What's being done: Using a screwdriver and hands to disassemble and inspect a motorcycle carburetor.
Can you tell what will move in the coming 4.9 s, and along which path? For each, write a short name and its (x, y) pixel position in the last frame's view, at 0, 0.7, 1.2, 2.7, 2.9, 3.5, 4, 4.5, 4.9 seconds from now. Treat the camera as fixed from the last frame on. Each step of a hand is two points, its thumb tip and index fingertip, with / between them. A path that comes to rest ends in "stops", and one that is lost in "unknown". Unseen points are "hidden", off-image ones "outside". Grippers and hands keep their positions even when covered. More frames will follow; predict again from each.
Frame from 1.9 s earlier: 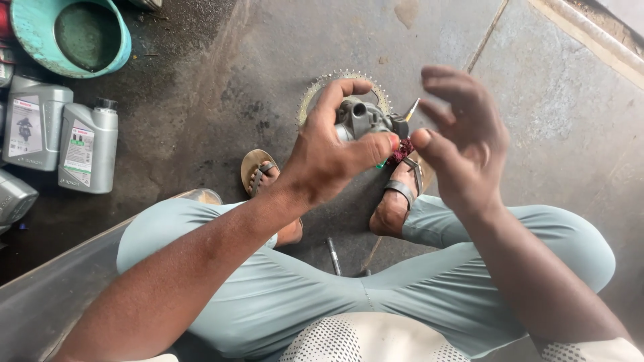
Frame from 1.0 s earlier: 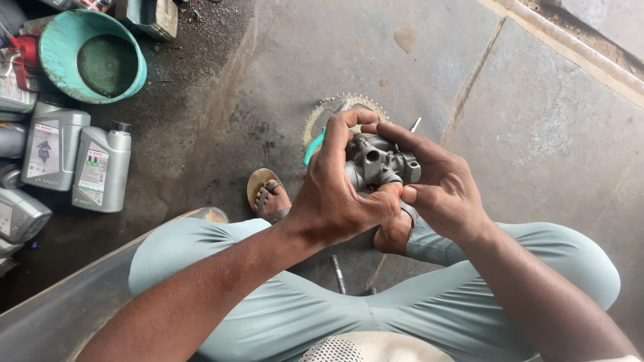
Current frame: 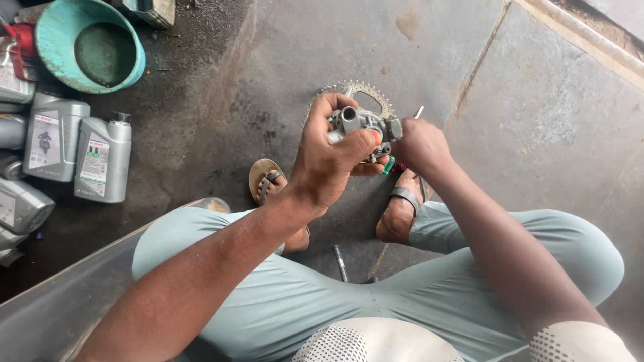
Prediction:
grey metal carburetor body: (362, 129) (373, 132) (377, 131) (387, 131) (386, 126) (382, 133) (371, 136) (373, 136) (365, 142)
small grey carburetor cap with black tip: hidden hidden (464, 112) (418, 148) (419, 146) (419, 146) (405, 150) (405, 152) (388, 158)
left hand: (374, 135)/(358, 105) (382, 146)/(376, 110) (385, 148)/(379, 111) (375, 136)/(378, 111) (383, 141)/(378, 110) (391, 161)/(375, 109) (385, 158)/(369, 112) (360, 122)/(372, 107) (347, 122)/(361, 115)
right hand: (398, 141)/(401, 131) (385, 149)/(388, 147) (477, 104)/(478, 107) (420, 161)/(429, 140) (422, 159)/(428, 136) (420, 159)/(424, 129) (410, 168)/(406, 133) (402, 168)/(410, 137) (388, 172)/(393, 144)

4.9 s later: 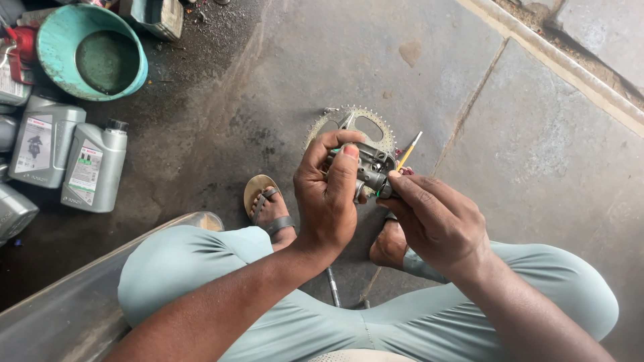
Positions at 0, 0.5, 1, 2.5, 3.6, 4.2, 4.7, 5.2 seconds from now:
grey metal carburetor body: (366, 170) (369, 167) (366, 168) (369, 166) (373, 165) (376, 166) (367, 159) (378, 152)
small grey carburetor cap with black tip: (387, 186) (389, 182) (385, 179) (385, 178) (391, 177) (386, 180) (390, 170) (400, 160)
left hand: (349, 149)/(363, 142) (353, 152)/(365, 139) (348, 155)/(361, 141) (357, 163)/(359, 142) (361, 155)/(367, 133) (365, 158)/(372, 141) (365, 149)/(367, 129) (382, 158)/(375, 133)
right hand: (386, 199)/(394, 173) (384, 196)/(394, 171) (377, 193)/(390, 166) (389, 181)/(376, 184) (375, 192)/(390, 165) (394, 183)/(388, 191) (378, 181)/(394, 165) (406, 156)/(412, 159)

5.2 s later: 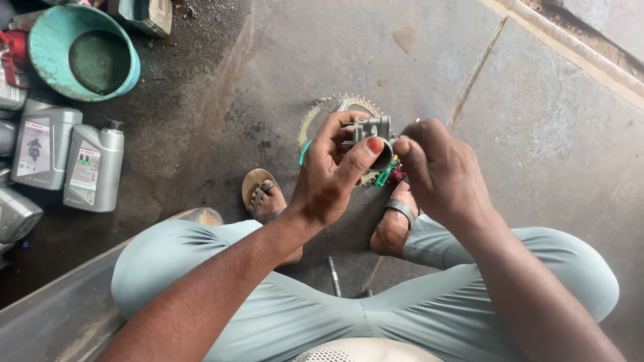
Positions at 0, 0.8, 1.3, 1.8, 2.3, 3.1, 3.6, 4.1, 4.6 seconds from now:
grey metal carburetor body: (370, 139) (362, 137) (362, 136) (359, 146) (361, 151) (367, 161) (357, 150) (349, 149) (337, 147)
small grey carburetor cap with black tip: (395, 147) (392, 148) (392, 152) (389, 161) (390, 166) (388, 163) (387, 161) (373, 156) (366, 159)
left hand: (373, 144)/(368, 120) (374, 138)/(366, 131) (377, 145)/(373, 129) (367, 156)/(350, 114) (364, 157)/(349, 111) (376, 173)/(358, 116) (359, 155)/(349, 115) (325, 117)/(368, 138) (319, 121)/(351, 143)
right hand: (400, 142)/(409, 145) (386, 166)/(397, 137) (386, 166)/(395, 138) (378, 172)/(394, 152) (379, 179)/(396, 157) (392, 173)/(397, 171) (374, 176)/(390, 157) (406, 198)/(461, 149) (355, 176)/(374, 148)

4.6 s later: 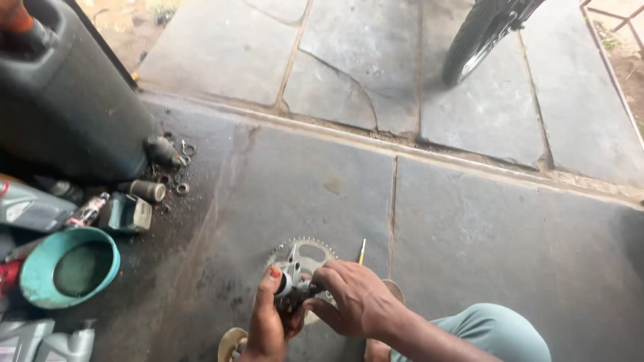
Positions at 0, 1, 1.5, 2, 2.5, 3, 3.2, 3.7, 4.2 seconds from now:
grey metal carburetor body: (290, 286) (297, 281) (301, 280) (297, 277) (295, 277) (297, 282) (296, 281) (293, 282) (290, 260)
small grey carburetor cap with black tip: (313, 289) (316, 283) (329, 274) (322, 270) (299, 250) (309, 254) (308, 253) (305, 253) (287, 237)
left hand: (269, 270)/(302, 279) (283, 275)/(295, 272) (283, 290)/(297, 264) (287, 285)/(293, 262) (294, 285)/(280, 268) (301, 288)/(286, 273) (299, 285)/(286, 273) (296, 282)/(281, 274) (286, 263)/(282, 237)
right hand: (309, 305)/(317, 278) (316, 300)/(317, 281) (328, 283)/(327, 263) (321, 287)/(319, 260) (319, 283)/(319, 277) (317, 288)/(315, 282) (317, 282)/(313, 295) (315, 292)/(315, 288) (339, 226)/(340, 227)

